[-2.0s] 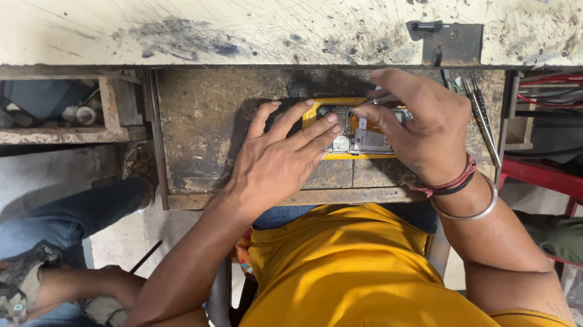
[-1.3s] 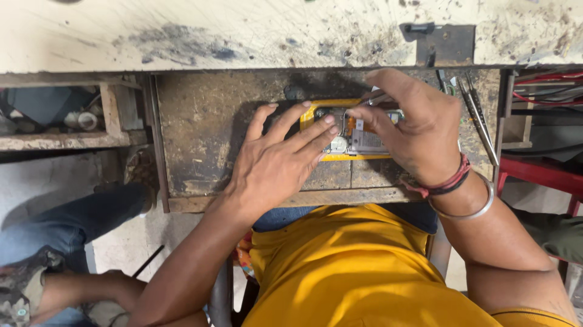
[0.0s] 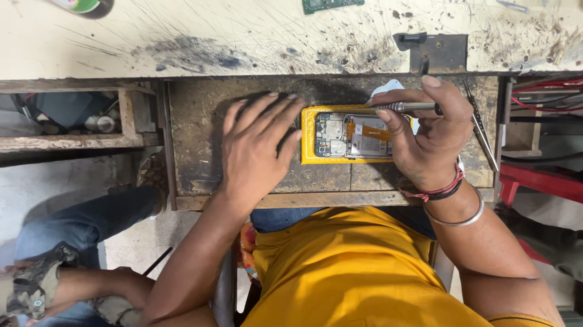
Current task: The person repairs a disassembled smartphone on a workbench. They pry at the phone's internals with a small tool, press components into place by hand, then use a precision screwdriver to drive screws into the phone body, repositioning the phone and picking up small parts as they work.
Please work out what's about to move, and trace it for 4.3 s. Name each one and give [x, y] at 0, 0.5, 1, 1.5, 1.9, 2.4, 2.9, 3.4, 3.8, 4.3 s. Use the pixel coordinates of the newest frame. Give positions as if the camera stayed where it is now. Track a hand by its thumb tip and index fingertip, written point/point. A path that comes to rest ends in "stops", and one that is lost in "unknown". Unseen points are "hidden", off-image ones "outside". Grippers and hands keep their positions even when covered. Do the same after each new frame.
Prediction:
left hand: [299, 133]/[297, 101] [292, 132]/[290, 97] [289, 131]/[292, 103] [288, 129]/[293, 110] [290, 129]/[300, 116] [292, 168]/[313, 132] [312, 141]/[325, 121] [322, 125]/[321, 106] [321, 118]/[318, 102] [318, 121]/[316, 105]
right hand: [380, 110]/[427, 84] [378, 104]/[424, 81] [375, 105]/[417, 75] [375, 111]/[427, 85] [381, 111]/[438, 84] [380, 111]/[435, 86] [382, 111]/[436, 85] [383, 111]/[440, 82] stops

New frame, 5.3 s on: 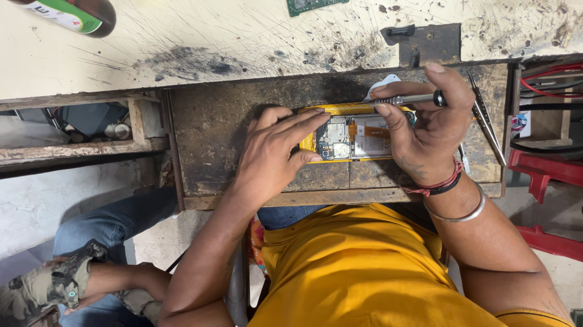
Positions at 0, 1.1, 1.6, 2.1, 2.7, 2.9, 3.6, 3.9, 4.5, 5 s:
silver precision screwdriver: [404, 100] [403, 100] [401, 101] [400, 103] [397, 104] [395, 106] hidden hidden hidden hidden
left hand: [318, 160]/[324, 112] [323, 154]/[322, 124] [320, 155]/[322, 127] [321, 158]/[320, 134] [322, 160]/[321, 131] [322, 160]/[320, 129] [328, 170]/[314, 115] [327, 168]/[315, 118] [330, 163]/[319, 118] [330, 164]/[321, 121]
right hand: [379, 104]/[430, 70] [377, 105]/[428, 69] [377, 106]/[428, 72] [375, 109]/[428, 72] [374, 112]/[428, 73] [374, 112]/[431, 71] [345, 163]/[328, 130] [338, 168]/[327, 133] [343, 170]/[329, 135] [343, 172]/[329, 133]

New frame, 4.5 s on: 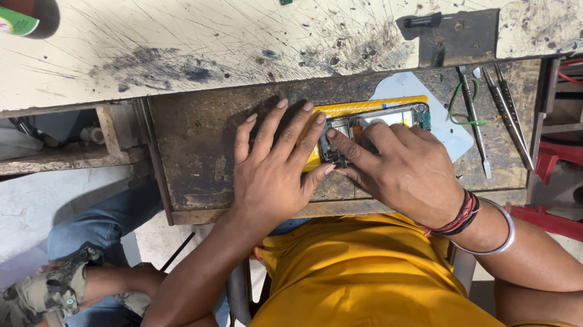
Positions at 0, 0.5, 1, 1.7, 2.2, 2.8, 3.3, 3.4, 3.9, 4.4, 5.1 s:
left hand: [332, 166]/[319, 116] [332, 166]/[321, 119] [329, 166]/[320, 123] [328, 165]/[321, 128] [327, 165]/[322, 145] [324, 170]/[323, 155] [325, 170]/[323, 152] [323, 169]/[323, 152] [324, 171]/[322, 153] [325, 170]/[322, 154] [325, 163]/[325, 141]

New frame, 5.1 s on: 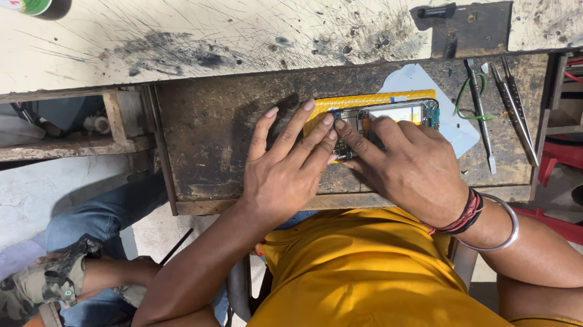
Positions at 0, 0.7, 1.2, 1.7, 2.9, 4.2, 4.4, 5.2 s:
silver precision screwdriver: hidden hidden [433, 108] [349, 116] [350, 129] [346, 134] stops
disassembled smartphone: [383, 130] [380, 135] [376, 139] [369, 142] stops
left hand: [329, 157]/[330, 136] [327, 162]/[335, 128] [337, 160]/[341, 123] [228, 121]/[225, 107] [295, 150]/[292, 141] [291, 148]/[286, 144] stops
right hand: [352, 171]/[339, 124] [357, 170]/[348, 124] [394, 112]/[398, 99] [338, 126]/[342, 112] [343, 137]/[346, 126] [337, 143]/[340, 132] stops

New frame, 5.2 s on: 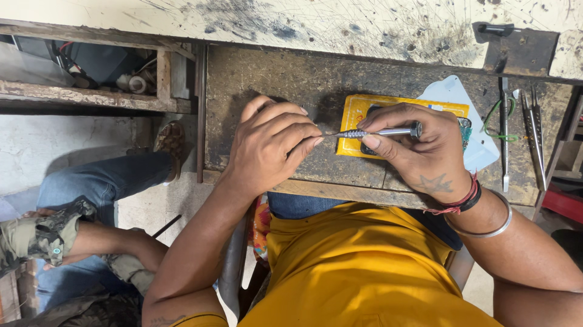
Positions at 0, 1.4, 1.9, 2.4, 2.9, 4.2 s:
silver precision screwdriver: [376, 133] [424, 115] [391, 128] stops
left hand: [319, 139]/[314, 135] [353, 160]/[367, 130] [353, 159]/[363, 132] [353, 158]/[365, 132] [352, 157]/[364, 133] [260, 97]/[296, 75]
right hand: [366, 140]/[371, 131] [410, 119]/[441, 85] [393, 138]/[398, 117] [388, 130]/[399, 100] [386, 131]/[399, 103] [373, 134]/[408, 110]

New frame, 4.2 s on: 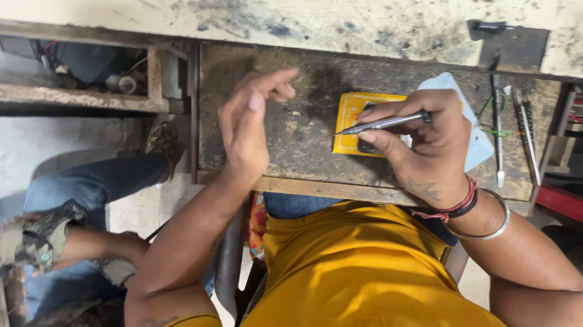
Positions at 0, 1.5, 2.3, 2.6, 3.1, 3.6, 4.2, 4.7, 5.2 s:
silver precision screwdriver: [384, 123] [350, 100] [384, 94] [384, 98] [378, 105] [421, 106] [412, 134] [369, 140] [374, 140]
left hand: [255, 97]/[291, 73] [245, 85]/[270, 101] [320, 112]/[318, 83] [330, 121]/[323, 96] [324, 118]/[318, 108] [340, 140]/[336, 87] [351, 168]/[366, 129] [348, 167]/[363, 130] [344, 164]/[366, 127]
right hand: [368, 133]/[403, 108] [347, 100]/[373, 93] [377, 97]/[408, 91] [381, 100]/[412, 93] [373, 109]/[401, 99] [406, 113]/[452, 89] [399, 137]/[432, 114] [383, 161]/[375, 152] [372, 155]/[377, 128]

